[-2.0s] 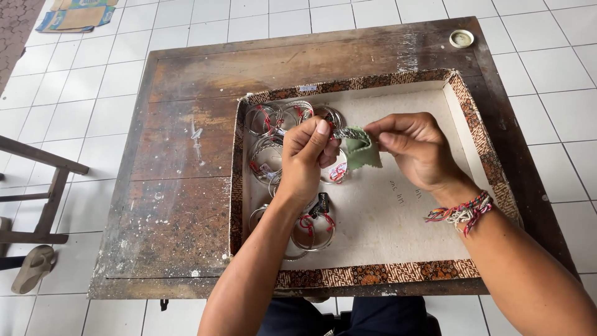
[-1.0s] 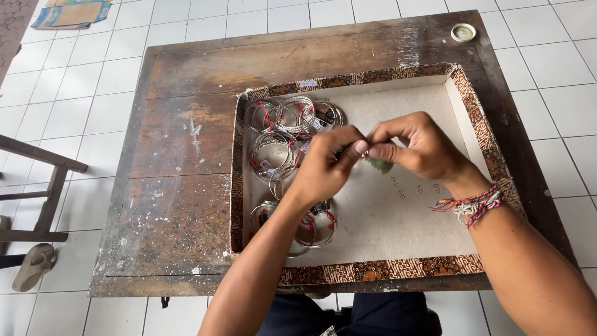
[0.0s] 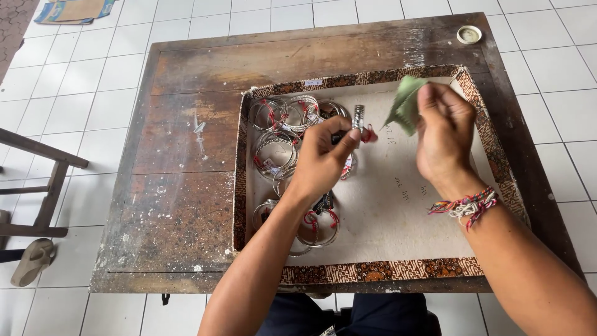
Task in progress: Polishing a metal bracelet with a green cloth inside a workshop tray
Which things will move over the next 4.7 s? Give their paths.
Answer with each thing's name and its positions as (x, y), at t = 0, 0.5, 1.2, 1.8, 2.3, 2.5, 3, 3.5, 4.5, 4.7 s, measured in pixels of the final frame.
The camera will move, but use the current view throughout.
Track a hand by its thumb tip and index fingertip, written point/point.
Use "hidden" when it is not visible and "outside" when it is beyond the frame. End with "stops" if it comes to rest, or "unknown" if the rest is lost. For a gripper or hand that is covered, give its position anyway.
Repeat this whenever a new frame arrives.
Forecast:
patterned silver bracelet with red string and black tag: (359, 119) (365, 144) (364, 145) (371, 153) (381, 161) (368, 159) (371, 156) (370, 136) (375, 136) (379, 133)
green polishing cloth: (405, 103) (376, 133) (380, 150) (386, 170) (401, 168) (384, 173) (390, 172) (377, 135) (368, 122) (370, 119)
left hand: (362, 129)/(365, 136) (367, 150)/(375, 150) (363, 148)/(369, 141) (367, 165)/(371, 166) (372, 160)/(368, 173) (351, 170)/(364, 168) (363, 161)/(368, 164) (361, 140)/(360, 154) (369, 146)/(371, 161) (372, 147)/(374, 158)
right hand: (423, 85)/(410, 87) (382, 120)/(371, 122) (376, 144)/(375, 134) (368, 158)/(370, 163) (397, 157)/(395, 165) (383, 155)/(382, 164) (370, 155)/(374, 163) (376, 136)/(373, 125) (382, 117)/(372, 109) (381, 121)/(374, 111)

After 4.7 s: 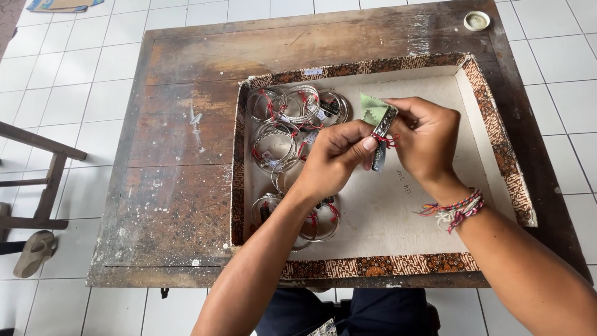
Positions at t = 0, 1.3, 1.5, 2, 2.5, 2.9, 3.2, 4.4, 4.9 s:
patterned silver bracelet with red string and black tag: (383, 124) (380, 121) (374, 122) (381, 124) (375, 131) (376, 129) (383, 126) (375, 133) (382, 131)
green polishing cloth: (374, 109) (377, 99) (371, 96) (384, 125) (377, 119) (371, 115) (373, 114) (369, 112) (378, 114)
left hand: (376, 139)/(378, 150) (371, 130)/(374, 146) (368, 126)/(371, 143) (371, 130)/(374, 145) (374, 134)/(366, 155) (371, 135)/(373, 151) (378, 140)/(379, 152) (374, 136)/(375, 154) (375, 142)/(375, 158)
right hand: (385, 112)/(378, 102) (403, 105)/(379, 98) (395, 114)/(371, 107) (397, 118)/(379, 112) (399, 119)/(373, 104) (389, 110)/(375, 106) (395, 107)/(381, 104) (388, 112)/(370, 109) (400, 112)/(384, 104)

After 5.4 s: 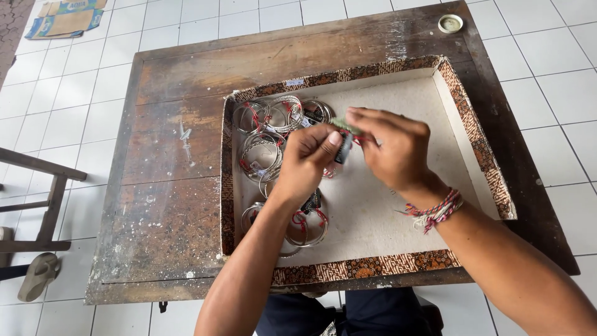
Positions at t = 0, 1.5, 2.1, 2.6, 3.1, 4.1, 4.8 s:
patterned silver bracelet with red string and black tag: (341, 133) (358, 156) stops
green polishing cloth: (345, 126) (376, 166) (377, 159) (362, 172) (366, 168) (375, 161) (376, 165)
left hand: (340, 134)/(344, 150) (350, 150)/(350, 162) (348, 146)/(347, 159) (348, 153)/(347, 160) (344, 142)/(346, 154) (351, 151)/(351, 160) (349, 152)/(344, 166)
right hand: (360, 121)/(347, 120) (352, 141)/(355, 156) (361, 136)/(360, 146) (347, 148)/(348, 161) (358, 147)/(357, 159) (360, 139)/(363, 151) (363, 146)/(363, 153)

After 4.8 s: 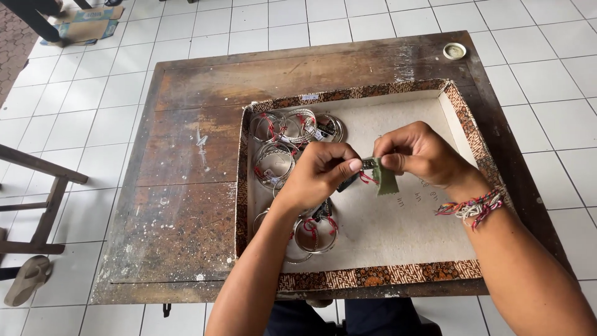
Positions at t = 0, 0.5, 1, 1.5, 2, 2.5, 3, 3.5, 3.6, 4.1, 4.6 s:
green polishing cloth: (386, 178) (386, 176) (377, 178) (376, 179) (375, 181) (376, 179) (385, 177) (391, 181) (382, 175) (372, 180) (379, 175)
left hand: (361, 165)/(357, 177) (366, 158)/(363, 170) (362, 161)/(360, 172) (358, 166)/(356, 173) (357, 165)/(357, 173) (357, 160)/(357, 170) (353, 153)/(350, 170) (357, 159)/(353, 176) (356, 156)/(355, 171) (352, 165)/(357, 170) (362, 156)/(357, 173)
right hand: (375, 159)/(374, 166) (373, 154)/(370, 159) (365, 156)/(364, 165) (361, 157)/(360, 168) (360, 160)/(362, 170) (362, 159)/(360, 167) (378, 151)/(378, 162) (376, 162)/(375, 171) (367, 163)/(367, 172) (360, 162)/(354, 163) (365, 155)/(365, 166)

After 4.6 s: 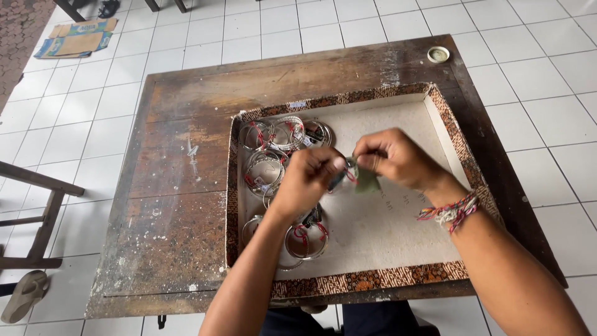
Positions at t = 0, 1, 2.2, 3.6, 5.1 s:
patterned silver bracelet with red string and black tag: (350, 163) (349, 166) (342, 157) (352, 153) (353, 148)
green polishing cloth: (367, 180) (360, 185) (358, 171) (346, 144) (345, 137)
left hand: (348, 162)/(344, 178) (347, 165)/(344, 178) (336, 151)/(336, 166) (350, 159)/(347, 175) (348, 159)/(351, 174)
right hand: (352, 161)/(353, 171) (346, 165)/(346, 172) (353, 153)/(351, 161) (350, 140)/(340, 135) (360, 138)/(350, 135)

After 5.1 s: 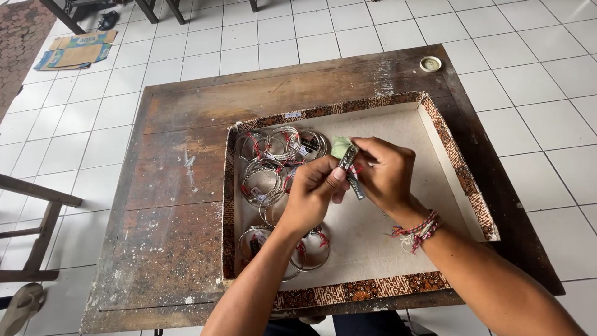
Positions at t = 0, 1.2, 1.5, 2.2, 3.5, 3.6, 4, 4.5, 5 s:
patterned silver bracelet with red string and black tag: (348, 159) (352, 161) (350, 164) (345, 165) (350, 164) (352, 163) (354, 160) (350, 161) (362, 163)
left hand: (344, 169)/(347, 184) (348, 171)/(350, 185) (348, 172)/(350, 186) (343, 169)/(346, 188) (345, 170)/(346, 187) (348, 174)/(348, 187) (349, 173)/(351, 185) (349, 169)/(351, 186) (360, 177)/(360, 188)

